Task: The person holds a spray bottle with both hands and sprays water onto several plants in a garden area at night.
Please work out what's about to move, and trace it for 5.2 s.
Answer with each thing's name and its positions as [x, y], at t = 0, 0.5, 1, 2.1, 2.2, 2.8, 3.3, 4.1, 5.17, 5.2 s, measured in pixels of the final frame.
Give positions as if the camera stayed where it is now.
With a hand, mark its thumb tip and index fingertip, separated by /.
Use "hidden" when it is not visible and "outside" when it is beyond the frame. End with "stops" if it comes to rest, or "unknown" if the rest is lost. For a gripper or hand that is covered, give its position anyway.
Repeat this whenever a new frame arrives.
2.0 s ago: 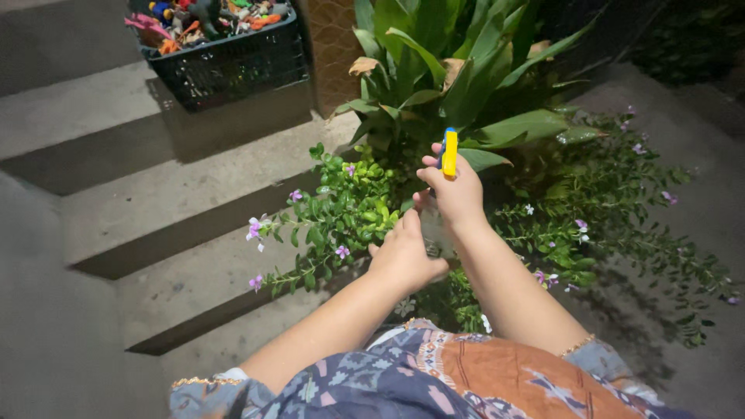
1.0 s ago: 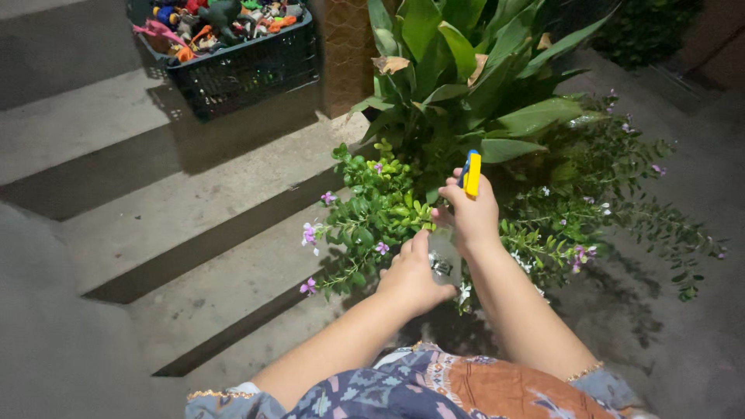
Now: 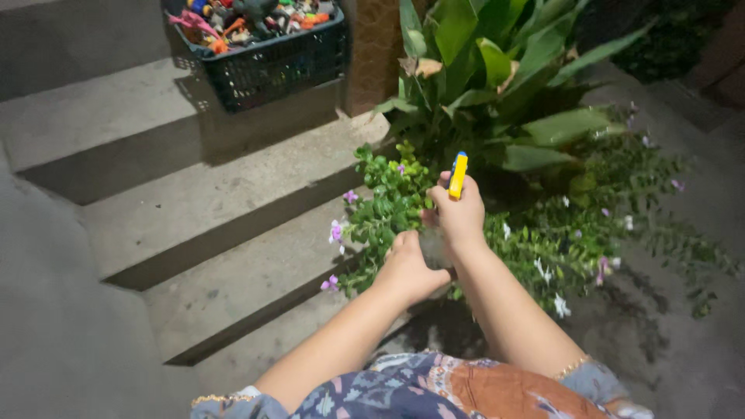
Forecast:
spray bottle with yellow and blue head: [458, 182] [463, 155] [447, 152] [402, 116] [408, 110] [441, 77] [438, 48] [405, 61] [381, 56] [380, 60]
left hand: [451, 278]/[410, 233] [457, 238]/[424, 211] [435, 234]/[408, 206] [355, 206]/[347, 168] [360, 203]/[353, 166] [403, 167]/[386, 140] [404, 135]/[392, 106] [365, 144]/[361, 112] [343, 145]/[341, 115] [341, 147]/[339, 117]
right hand: [432, 192]/[444, 179] [436, 166]/[449, 152] [421, 160]/[436, 150] [368, 116]/[389, 114] [374, 113]/[392, 111] [405, 84]/[428, 77] [400, 50]/[424, 44] [367, 58]/[385, 52] [342, 55]/[361, 51] [341, 60]/[360, 56]

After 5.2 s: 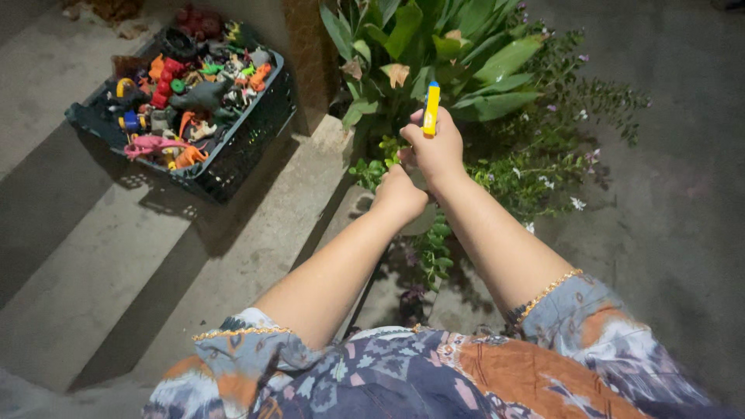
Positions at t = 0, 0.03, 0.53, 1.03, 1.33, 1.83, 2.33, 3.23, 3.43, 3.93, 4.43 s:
spray bottle with yellow and blue head: [431, 115] [430, 118] [431, 150] [426, 175] [421, 184] [415, 184] [416, 187] [426, 156] [432, 138] [456, 96] [468, 98]
left hand: [434, 198]/[401, 170] [432, 200]/[399, 172] [431, 225]/[399, 194] [431, 247]/[398, 216] [427, 257]/[392, 221] [422, 259]/[388, 223] [418, 260]/[386, 229] [429, 231]/[396, 201] [440, 216]/[400, 188] [469, 177]/[426, 150] [483, 168]/[440, 147]
right hand: [404, 132]/[416, 120] [404, 135]/[416, 124] [401, 164]/[414, 146] [400, 188]/[411, 174] [398, 201]/[406, 188] [392, 202]/[398, 188] [391, 197]/[399, 188] [402, 169]/[411, 159] [409, 155]/[416, 142] [434, 112]/[440, 98] [448, 116]/[454, 98]

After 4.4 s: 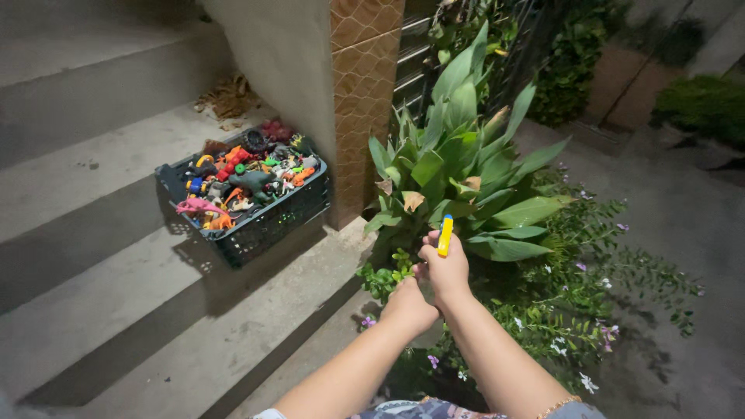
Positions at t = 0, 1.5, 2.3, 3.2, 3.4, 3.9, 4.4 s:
spray bottle with yellow and blue head: [445, 241] [429, 242] [428, 243] [431, 244] [432, 244] [425, 245] [415, 261]
left hand: [445, 309]/[415, 277] [441, 315]/[405, 286] [440, 315]/[405, 287] [445, 317]/[406, 288] [445, 317]/[409, 288] [435, 319]/[400, 288] [419, 343]/[390, 302]
right hand: [423, 251]/[433, 238] [412, 258]/[416, 247] [413, 261]/[415, 238] [414, 262]/[416, 241] [416, 263]/[417, 242] [404, 257]/[412, 246] [393, 277]/[401, 272]

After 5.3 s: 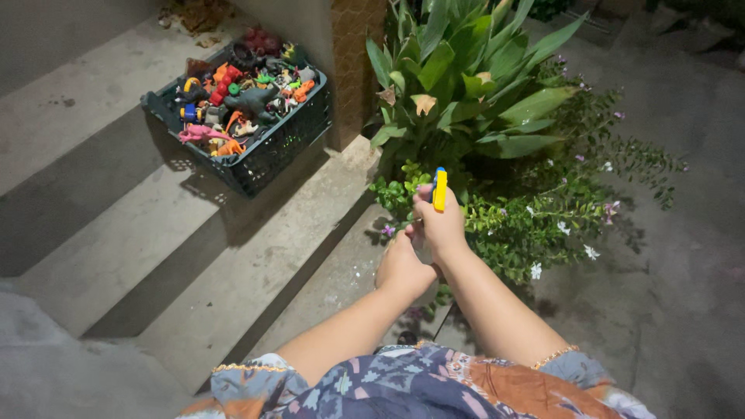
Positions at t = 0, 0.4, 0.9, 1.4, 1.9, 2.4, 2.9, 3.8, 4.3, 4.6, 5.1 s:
spray bottle with yellow and blue head: [439, 194] [426, 213] [415, 226] [414, 243] [416, 244] [419, 245] [422, 240] [426, 228] [430, 220] [436, 212] [469, 228]
left hand: [444, 267]/[411, 231] [433, 284]/[402, 250] [421, 299]/[394, 260] [414, 314]/[390, 277] [420, 319]/[392, 276] [422, 320]/[393, 278] [427, 312]/[399, 276] [433, 300]/[404, 263] [435, 288]/[406, 257] [443, 274]/[415, 249] [477, 279]/[453, 259]
right hand: [417, 205]/[423, 194] [407, 224]/[410, 221] [396, 241]/[398, 236] [394, 256]/[401, 232] [396, 258]/[398, 245] [397, 254]/[401, 244] [401, 252]/[404, 246] [406, 241]/[411, 226] [408, 230]/[413, 221] [415, 223]/[420, 214] [452, 243]/[455, 232]

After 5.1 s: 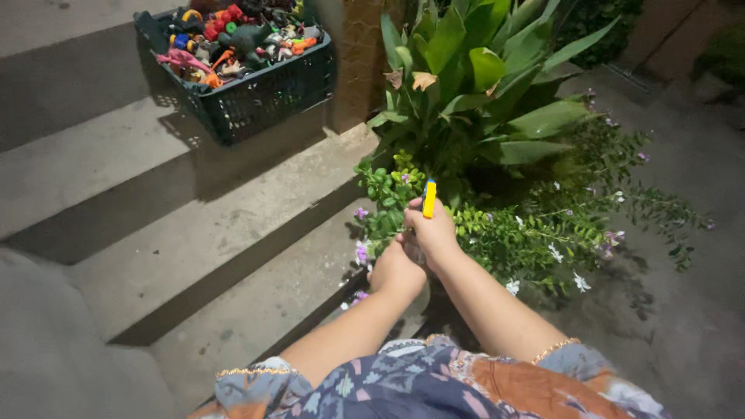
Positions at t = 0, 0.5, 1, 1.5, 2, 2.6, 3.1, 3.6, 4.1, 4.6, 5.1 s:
spray bottle with yellow and blue head: [430, 203] [458, 217] [450, 224] [463, 239] [452, 238] [416, 258] [408, 275] [448, 227] [479, 194] [479, 193] [472, 214]
left hand: [425, 263]/[406, 237] [461, 280]/[432, 254] [447, 290]/[424, 263] [464, 296]/[441, 280] [454, 301]/[427, 276] [427, 328]/[396, 300] [419, 348]/[390, 319] [459, 290]/[428, 268] [499, 250]/[463, 231] [496, 250]/[461, 230] [491, 274]/[454, 248]
right hand: [406, 215]/[413, 205] [435, 224]/[440, 217] [431, 241]/[436, 231] [441, 254]/[446, 243] [432, 255]/[436, 246] [395, 273]/[400, 262] [387, 296]/[390, 275] [427, 240]/[432, 231] [465, 212]/[466, 201] [466, 211]/[466, 192] [456, 232]/[459, 221]

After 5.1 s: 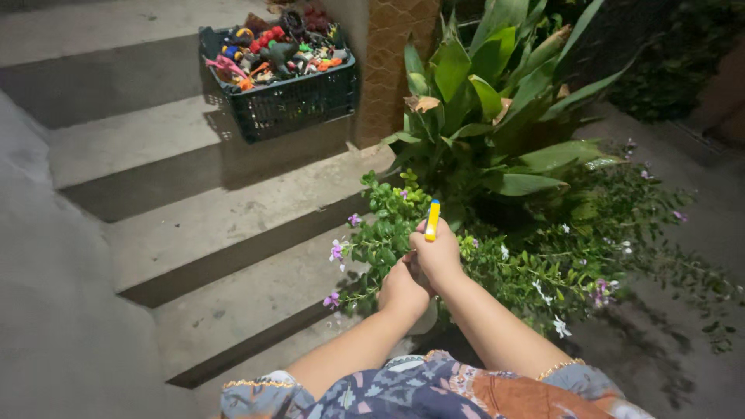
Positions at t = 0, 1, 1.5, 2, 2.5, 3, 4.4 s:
spray bottle with yellow and blue head: [432, 225] [491, 176] [503, 171] [512, 168] [512, 172] [506, 176] [540, 175]
left hand: [439, 285]/[412, 256] [506, 230]/[474, 208] [521, 220]/[489, 205] [533, 216]/[496, 199] [529, 220]/[494, 203] [524, 227]/[487, 211] [556, 227]/[521, 208]
right hand: [413, 240]/[420, 230] [475, 191]/[479, 182] [489, 187]/[493, 176] [499, 182]/[501, 171] [498, 184]/[501, 173] [493, 191]/[496, 180] [526, 191]/[527, 177]

